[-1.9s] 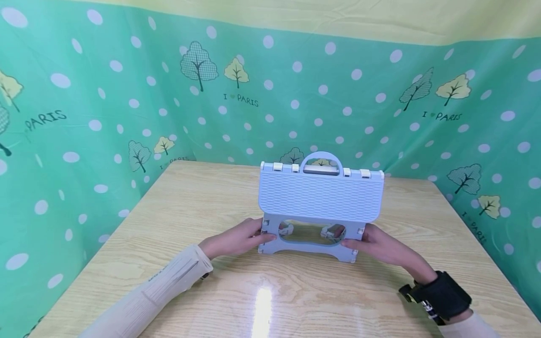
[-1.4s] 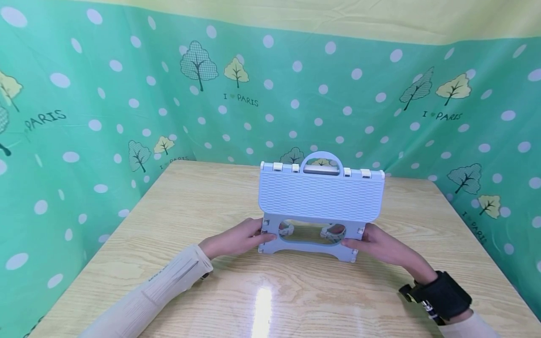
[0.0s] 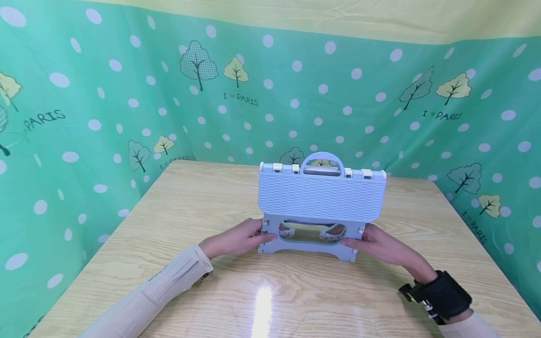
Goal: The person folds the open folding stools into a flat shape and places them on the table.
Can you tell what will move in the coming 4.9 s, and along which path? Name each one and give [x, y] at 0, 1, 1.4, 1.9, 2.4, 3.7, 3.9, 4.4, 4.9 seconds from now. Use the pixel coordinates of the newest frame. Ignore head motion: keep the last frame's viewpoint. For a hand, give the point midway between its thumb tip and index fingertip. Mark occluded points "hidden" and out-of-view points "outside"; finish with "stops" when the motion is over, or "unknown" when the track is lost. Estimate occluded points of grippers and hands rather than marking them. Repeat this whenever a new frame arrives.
left hand: [277, 232] [277, 236] [277, 236] [277, 235] [277, 235] [268, 216] stops
right hand: [339, 230] [338, 233] [338, 234] [338, 235] [338, 236] [351, 220] stops

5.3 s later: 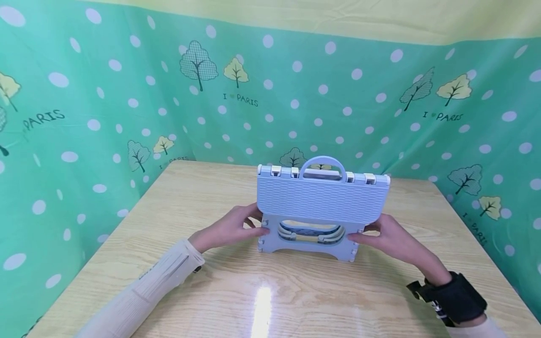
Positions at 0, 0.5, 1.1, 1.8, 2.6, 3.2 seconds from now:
light blue folding stool: [320, 207] [320, 207] [319, 207] [319, 207] [320, 207] [310, 221]
left hand: [268, 221] [268, 221] [268, 222] [268, 223] [268, 224] [261, 235]

